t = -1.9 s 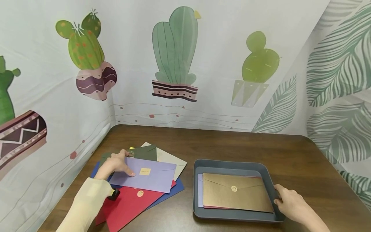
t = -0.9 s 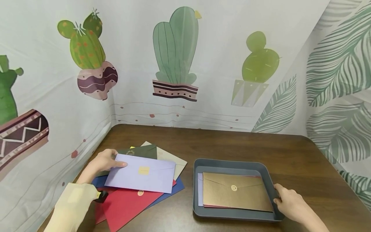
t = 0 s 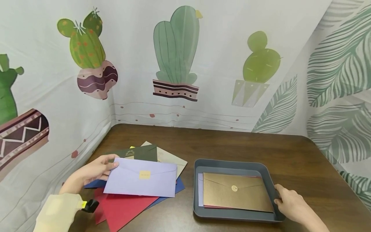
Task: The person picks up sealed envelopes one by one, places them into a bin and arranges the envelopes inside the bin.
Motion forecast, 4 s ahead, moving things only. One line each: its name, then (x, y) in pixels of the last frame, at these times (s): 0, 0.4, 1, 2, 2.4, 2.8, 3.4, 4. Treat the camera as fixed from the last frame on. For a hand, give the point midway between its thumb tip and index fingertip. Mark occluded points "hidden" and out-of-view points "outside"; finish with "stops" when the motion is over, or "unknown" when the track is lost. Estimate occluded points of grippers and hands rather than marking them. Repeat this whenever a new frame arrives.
lavender envelope with square gold seal: (143, 178) (143, 176) (145, 174) (150, 171) (152, 170) (157, 170) (168, 175) (175, 177)

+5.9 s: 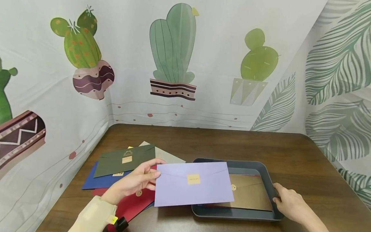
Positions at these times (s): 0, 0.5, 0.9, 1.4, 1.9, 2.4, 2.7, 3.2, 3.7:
lavender envelope with square gold seal: (194, 183) (199, 187) (202, 186) (207, 187) (214, 184) (220, 186) (227, 186) (230, 187) (233, 188)
left hand: (160, 170) (165, 173) (171, 172) (178, 171) (183, 170) (189, 170) (195, 170) stops

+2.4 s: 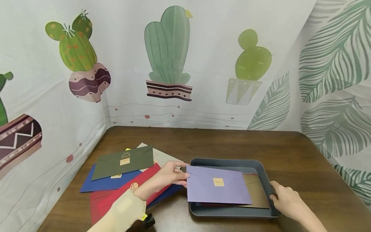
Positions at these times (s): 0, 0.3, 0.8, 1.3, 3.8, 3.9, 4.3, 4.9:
lavender envelope with square gold seal: (218, 185) (223, 185) (226, 185) (230, 187) stops
red envelope with round gold emblem: (128, 191) (128, 191) (128, 191) (128, 191) hidden (135, 196) (132, 198) (138, 191)
left hand: (186, 170) (193, 170) stops

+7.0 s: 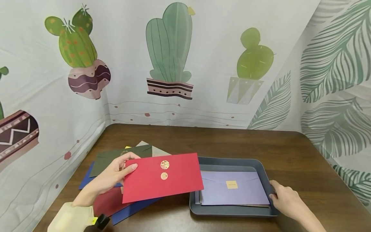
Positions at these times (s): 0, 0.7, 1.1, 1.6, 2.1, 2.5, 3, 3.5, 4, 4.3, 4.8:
red envelope with round gold emblem: (163, 177) (182, 178) (190, 180) (197, 182) (204, 179) (209, 182) (219, 184) (226, 184) (231, 186) stops
left hand: (136, 164) (154, 165) (161, 166) (169, 166) (175, 165) (181, 165) (191, 166) (195, 169) (198, 167) (188, 162) (158, 158)

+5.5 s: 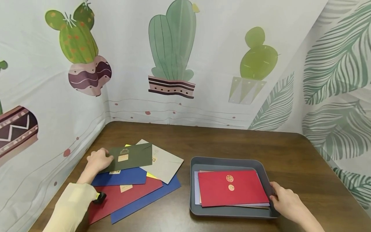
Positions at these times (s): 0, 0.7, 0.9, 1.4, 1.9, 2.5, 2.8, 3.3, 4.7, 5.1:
dark green envelope with gold seal: (122, 158) (124, 159) (124, 160) (124, 164) (124, 165) (124, 167) (125, 166) (128, 164) (138, 167) (138, 165)
left hand: (107, 154) (104, 159) (105, 158) (107, 162) (106, 161) (99, 160) (98, 160) (99, 158) (109, 159) (108, 158)

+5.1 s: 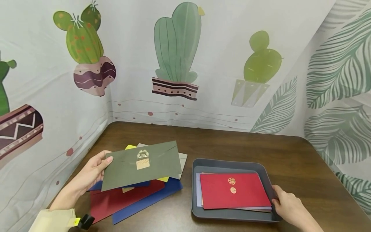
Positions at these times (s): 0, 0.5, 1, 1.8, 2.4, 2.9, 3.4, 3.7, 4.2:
dark green envelope with gold seal: (142, 166) (147, 168) (153, 170) (166, 175) (178, 179) (187, 184) (194, 184) (199, 185) (210, 186)
left hand: (111, 158) (116, 159) (123, 160) (134, 163) (144, 166) (154, 168) (159, 169) (164, 169) (179, 172)

